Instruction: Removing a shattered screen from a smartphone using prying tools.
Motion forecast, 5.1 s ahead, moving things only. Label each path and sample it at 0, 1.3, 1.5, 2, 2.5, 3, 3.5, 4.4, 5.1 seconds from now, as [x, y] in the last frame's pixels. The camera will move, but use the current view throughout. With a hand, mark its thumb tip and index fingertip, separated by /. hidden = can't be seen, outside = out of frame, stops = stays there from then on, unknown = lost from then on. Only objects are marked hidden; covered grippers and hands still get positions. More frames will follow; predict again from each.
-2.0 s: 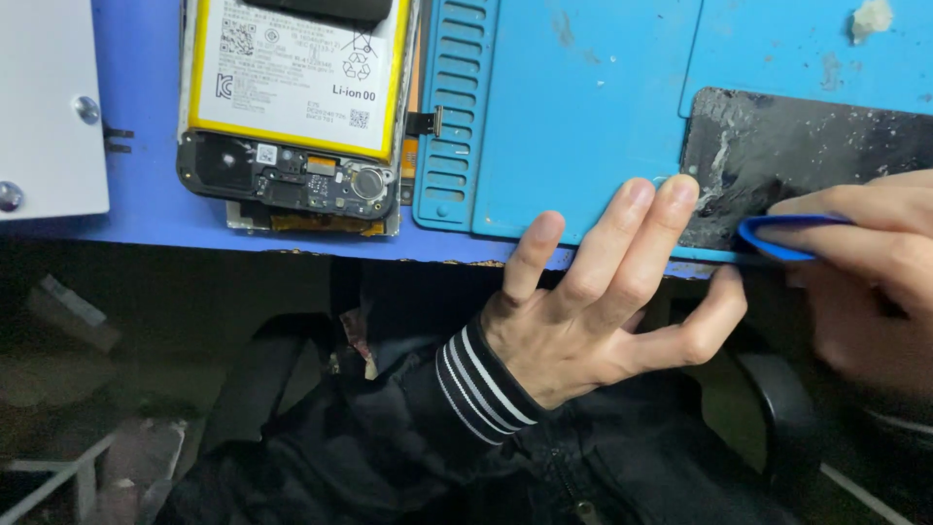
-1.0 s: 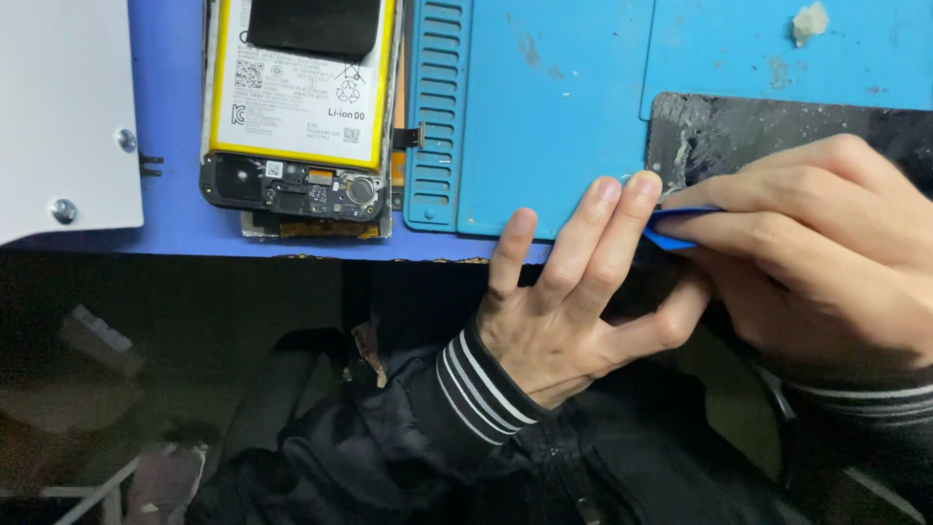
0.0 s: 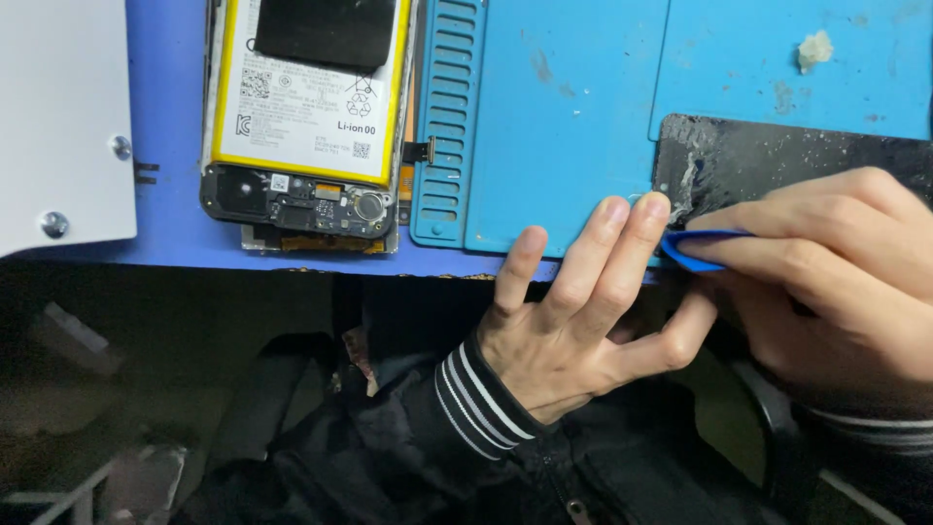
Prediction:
blue plastic pry pick: [697, 248] [923, 213] [786, 238] [724, 235] [796, 241] [754, 230] [700, 227] [688, 225] [709, 221]
shattered black phone screen: [799, 172] [808, 211] [800, 198] [788, 179] [785, 192] [771, 183] [757, 164] stops
left hand: [674, 269]/[697, 272] [615, 225]/[699, 282] [649, 271]/[694, 279] [670, 281]/[688, 281] [669, 273]/[686, 278] [659, 283]/[699, 232] [659, 270]/[695, 238] [667, 271]/[704, 242] [664, 266]/[704, 241]
right hand: [704, 243]/[698, 248] [905, 264]/[892, 222] [763, 262]/[770, 245] [721, 242]/[719, 236] [787, 268]/[762, 231] [739, 252]/[724, 236] [704, 237]/[683, 227] [691, 238]/[675, 225] [712, 231]/[701, 226]

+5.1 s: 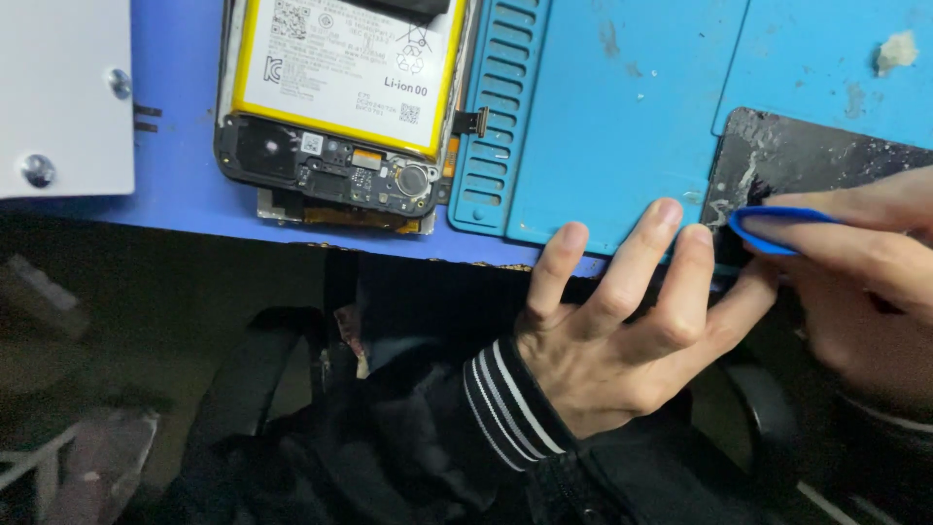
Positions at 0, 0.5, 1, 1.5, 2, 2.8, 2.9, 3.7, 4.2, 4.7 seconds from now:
blue plastic pry pick: [770, 227] [796, 227] [774, 229] [743, 225] [745, 219] [726, 219] [762, 237] [767, 246] [764, 239] [756, 231]
shattered black phone screen: [843, 175] [835, 185] [846, 178] [834, 166] [821, 164] [807, 159] [826, 177] [849, 187] [846, 186] [847, 177]
left hand: [720, 271]/[775, 248] [718, 269]/[763, 247] [720, 275]/[767, 251] [712, 284]/[770, 255] [710, 281]/[763, 252] [708, 289]/[763, 255] [711, 277]/[753, 260] [714, 284]/[775, 256] [716, 287]/[766, 257] [708, 283]/[774, 257]
right hand: [769, 239]/[763, 233] [782, 244]/[786, 230] [768, 241]/[760, 231] [743, 221]/[724, 220] [749, 222]/[734, 224] [731, 214]/[715, 220] [759, 250]/[750, 241] [772, 264]/[753, 248] [762, 263]/[752, 243] [759, 246]/[746, 239]

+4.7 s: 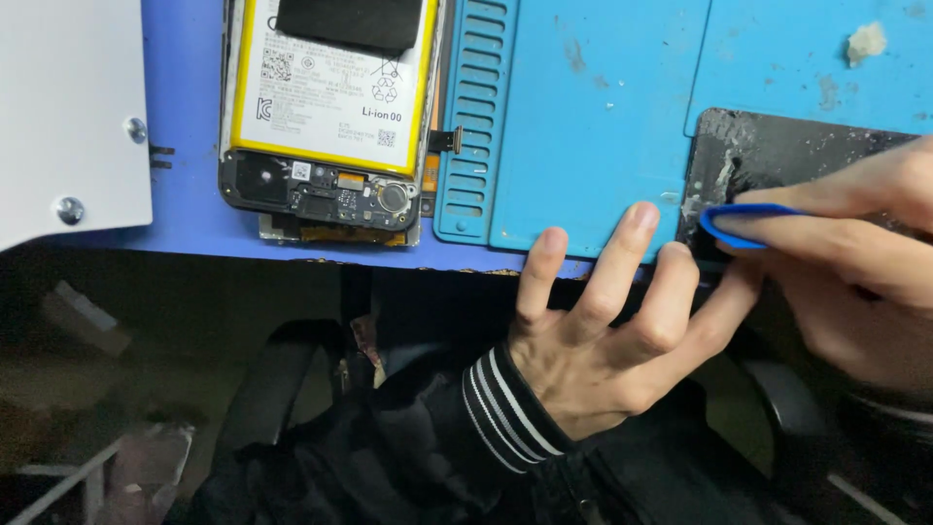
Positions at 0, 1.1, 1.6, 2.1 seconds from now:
blue plastic pry pick: [741, 225] [735, 224] outside outside
shattered black phone screen: [819, 168] [812, 162] [842, 207] outside
left hand: [695, 278]/[753, 250] [700, 274]/[749, 251] [720, 281]/[756, 264] [771, 312]/[819, 316]

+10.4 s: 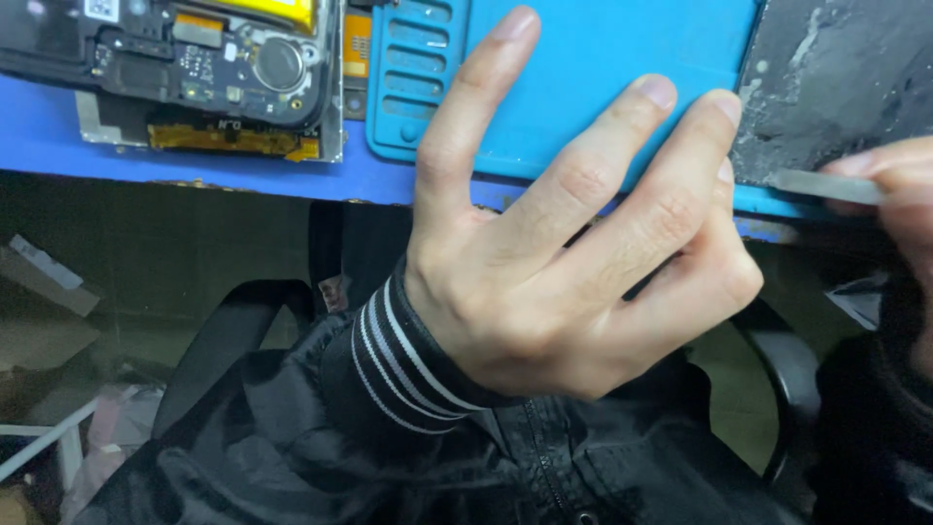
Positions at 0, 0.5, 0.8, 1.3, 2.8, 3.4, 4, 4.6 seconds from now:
flat metal pry tool: hidden [847, 190] [878, 184] [861, 189] [859, 188] [851, 185] [866, 183] [846, 179]
shattered black phone screen: [863, 95] [876, 96] [883, 91] [899, 83] [890, 83] [896, 81] [889, 80] [885, 81]
left hand: [711, 148]/[696, 201] [723, 149]/[703, 203] [715, 147]/[690, 208] [723, 158]/[703, 207] stops

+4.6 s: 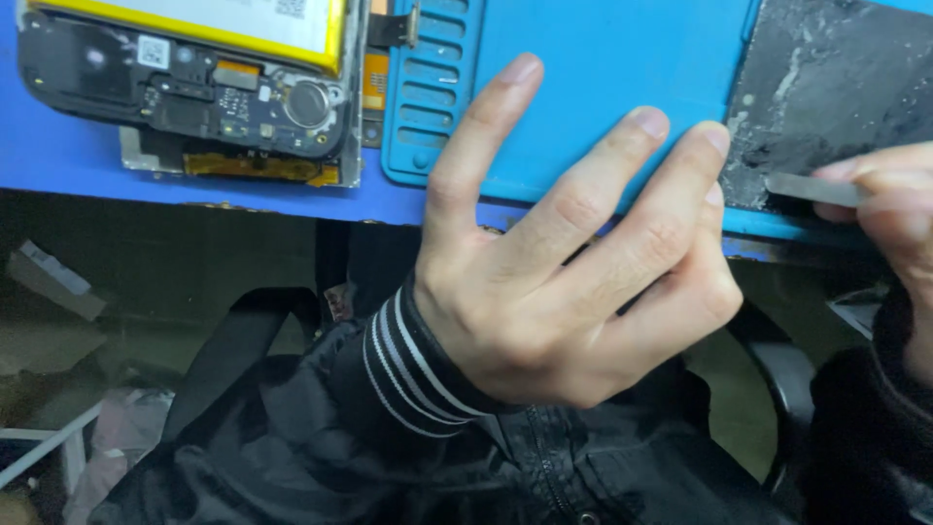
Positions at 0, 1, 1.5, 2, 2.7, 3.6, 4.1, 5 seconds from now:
flat metal pry tool: [834, 193] [828, 188] [837, 200] [823, 203] [822, 201] [841, 196] [842, 199] [815, 205]
shattered black phone screen: [854, 109] [847, 112] [847, 111] [832, 112] [834, 109] [829, 112] stops
left hand: [709, 178]/[692, 221] [708, 179]/[691, 221] [706, 181]/[689, 224] [700, 180]/[679, 222] [701, 177]/[687, 215] [693, 173]/[678, 218] [700, 168]/[680, 212] [691, 167]/[681, 213]
right hand: [899, 198]/[853, 204] [893, 191]/[850, 197] [902, 201]/[865, 186] [886, 213]/[868, 222] [890, 201]/[847, 200] [898, 208]/[868, 202] [894, 218]/[863, 218] [879, 209]/[848, 216]

